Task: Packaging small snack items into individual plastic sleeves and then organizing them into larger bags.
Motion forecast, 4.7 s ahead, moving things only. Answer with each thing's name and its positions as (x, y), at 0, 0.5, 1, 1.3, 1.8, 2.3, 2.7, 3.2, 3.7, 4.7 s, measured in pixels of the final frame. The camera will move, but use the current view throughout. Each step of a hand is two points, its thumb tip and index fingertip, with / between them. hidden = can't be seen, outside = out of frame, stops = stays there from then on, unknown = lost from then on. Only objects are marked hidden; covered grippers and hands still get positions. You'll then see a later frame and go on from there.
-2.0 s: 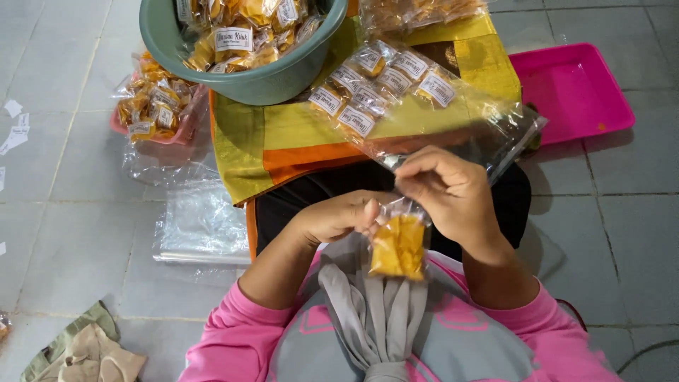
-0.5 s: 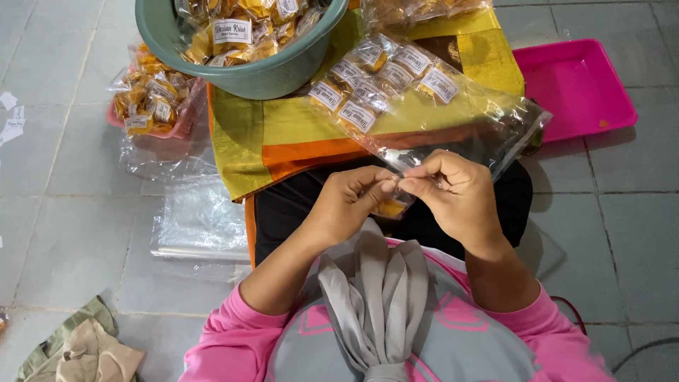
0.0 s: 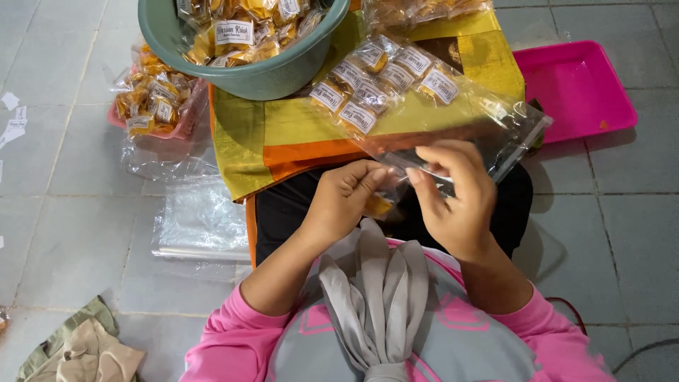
small labeled packet of yellow chips: (382, 199) (385, 196) (379, 196) (379, 194) (355, 158) (349, 177) (351, 162) (353, 162) (354, 159) (350, 156)
left hand: (383, 172)/(395, 178) (382, 173)/(393, 158) (377, 168)/(384, 172) (379, 167)/(384, 168) (392, 182)/(386, 166) (340, 152)/(345, 138) (333, 148)/(338, 131) (337, 145)/(351, 143) (357, 166)/(351, 125) (346, 153)/(339, 126)
right hand: (409, 166)/(412, 154) (393, 180)/(393, 177) (390, 182)/(378, 187) (384, 197)/(386, 203) (384, 202)/(383, 190) (366, 216)/(353, 195) (390, 196)/(370, 162) (398, 184)/(372, 170) (415, 185)/(388, 163) (425, 175)/(417, 168)

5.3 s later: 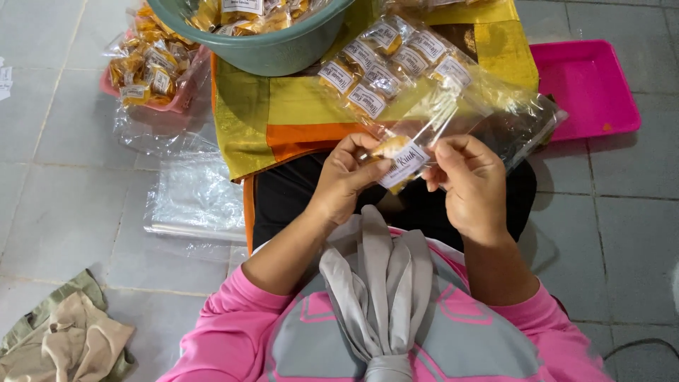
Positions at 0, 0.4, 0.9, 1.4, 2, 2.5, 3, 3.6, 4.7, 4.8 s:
small labeled packet of yellow chips: (400, 161) (398, 172) (403, 147) (386, 154) (397, 195) (564, 173) (445, 94) (437, 88) (432, 86) (432, 86)
left hand: (389, 162)/(375, 145) (391, 150)/(392, 154) (386, 157)/(386, 161) (377, 147)/(358, 155) (392, 177)/(401, 159) (391, 174)/(404, 161) (395, 175)/(406, 161) (395, 172)/(405, 161) (258, 7)/outside (267, 13)/outside
right hand: (440, 147)/(434, 147) (430, 154)/(424, 159) (435, 150)/(428, 160) (403, 173)/(414, 160) (415, 199)/(411, 182) (572, 184)/(591, 166) (452, 102)/(455, 86) (420, 112)/(427, 92) (560, 171)/(562, 156) (563, 170)/(565, 156)

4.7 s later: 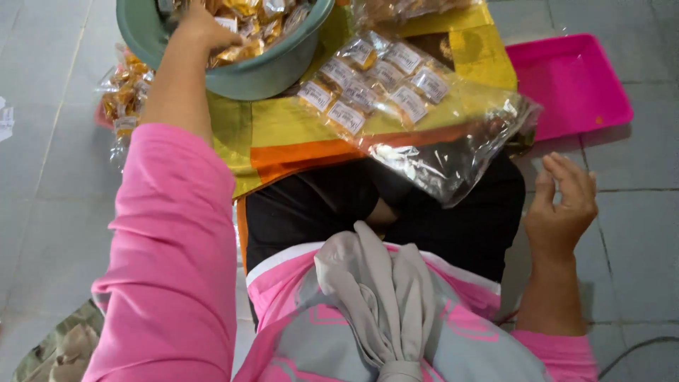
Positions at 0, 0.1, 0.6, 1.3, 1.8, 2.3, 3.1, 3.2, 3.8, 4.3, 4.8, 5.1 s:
small labeled packet of yellow chips: (225, 27) (225, 27) (224, 33) (237, 34) (219, 40) (225, 30) (391, 184) (390, 177) (387, 180) (362, 166) (357, 165) (368, 177)
left hand: (239, 44)/(222, 18) (248, 47)/(206, 19) (224, 43)/(200, 31) (241, 41)/(215, 39) (235, 31)/(225, 43) (214, 19)/(211, 22) (334, 124)/(380, 150) (331, 142)/(382, 152) (368, 161)/(396, 161) (373, 170)/(365, 148) (363, 157)/(358, 150) (371, 171)/(366, 160)
right hand: (543, 177)/(543, 162) (545, 175)/(545, 161) (578, 164)/(580, 150) (565, 170)/(568, 159) (573, 163)/(576, 149) (584, 163)/(586, 149) (396, 142)/(398, 135) (408, 135)/(409, 135) (426, 155)/(420, 156) (442, 148)/(457, 131) (445, 131)/(449, 131) (465, 129)/(451, 150)

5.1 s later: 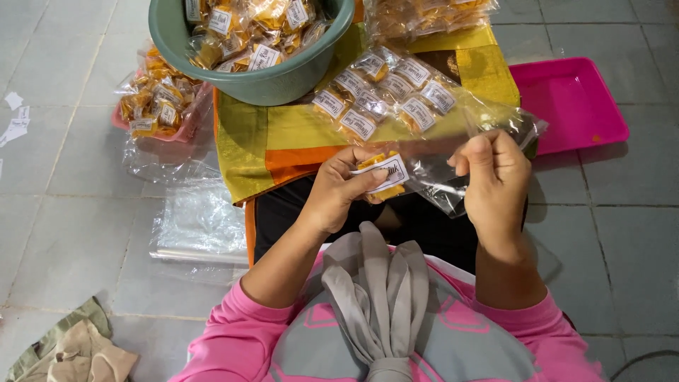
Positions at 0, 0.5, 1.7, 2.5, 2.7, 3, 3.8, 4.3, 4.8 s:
small labeled packet of yellow chips: (383, 176) (388, 181) (398, 196) (408, 179) (407, 178) (412, 177) (401, 174) (395, 193) (400, 176)
left hand: (384, 173)/(378, 163) (386, 181)/(381, 166) (396, 174)/(399, 175) (404, 173)/(401, 167) (405, 175)/(401, 163) (414, 188)/(407, 171) (392, 166)/(397, 170) (392, 175)/(390, 167) (396, 178)/(393, 176)
right hand: (474, 136)/(460, 156) (438, 166)/(439, 149) (420, 173)/(417, 171) (430, 161)/(429, 157) (419, 168)/(425, 161) (432, 162)/(434, 164) (425, 164)/(418, 170) (416, 181)/(416, 177) (421, 174)/(414, 178)

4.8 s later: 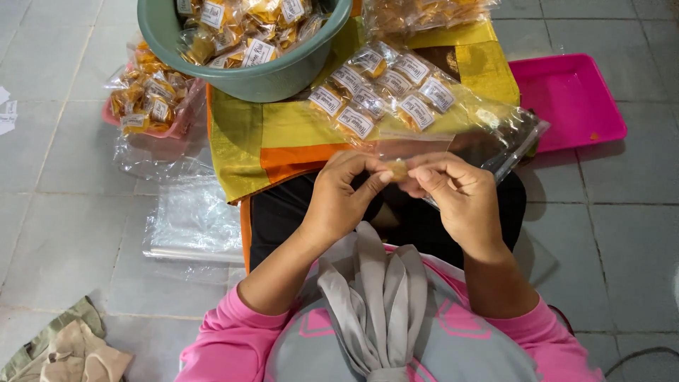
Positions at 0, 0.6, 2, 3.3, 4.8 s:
small labeled packet of yellow chips: (397, 172) (395, 155) (379, 163) (404, 177) (396, 130)
left hand: (393, 174)/(389, 172) (385, 170)/(382, 171) (370, 156)/(354, 146) (405, 187)/(397, 161) (437, 254)/(452, 198)
right hand: (418, 170)/(411, 174) (414, 167)/(408, 172) (428, 178)/(447, 139) (416, 186)/(432, 143) (400, 133)/(410, 131)

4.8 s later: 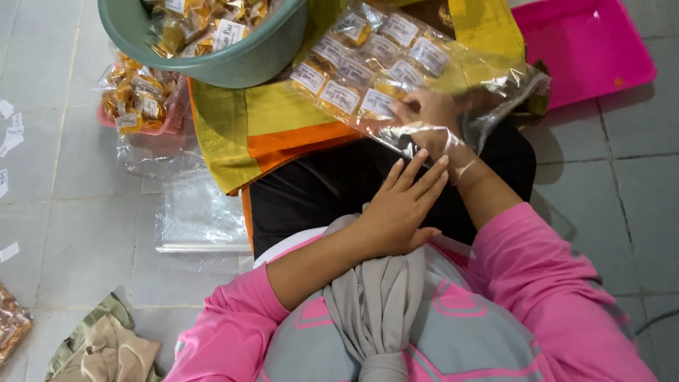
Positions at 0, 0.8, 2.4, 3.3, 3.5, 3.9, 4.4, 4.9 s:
small labeled packet of yellow chips: (380, 105) (373, 88) (357, 87) stops
small labeled packet of yellow chips: hidden hidden hidden (308, 83) (319, 110) (375, 190) (382, 196) (383, 201)
left hand: (434, 234)/(446, 173) (434, 237)/(450, 180) outside (336, 126)/(279, 36) (291, 104)/(294, 80) (364, 179)/(360, 161) (374, 188)/(372, 183) (367, 180)/(381, 188)
right hand: (391, 105)/(402, 102) (379, 119)/(373, 95) (637, 85)/(654, 48) (351, 98)/(358, 80) (352, 126)/(362, 108) (372, 164)/(378, 169) (386, 176)/(385, 172) (381, 179)/(388, 184)

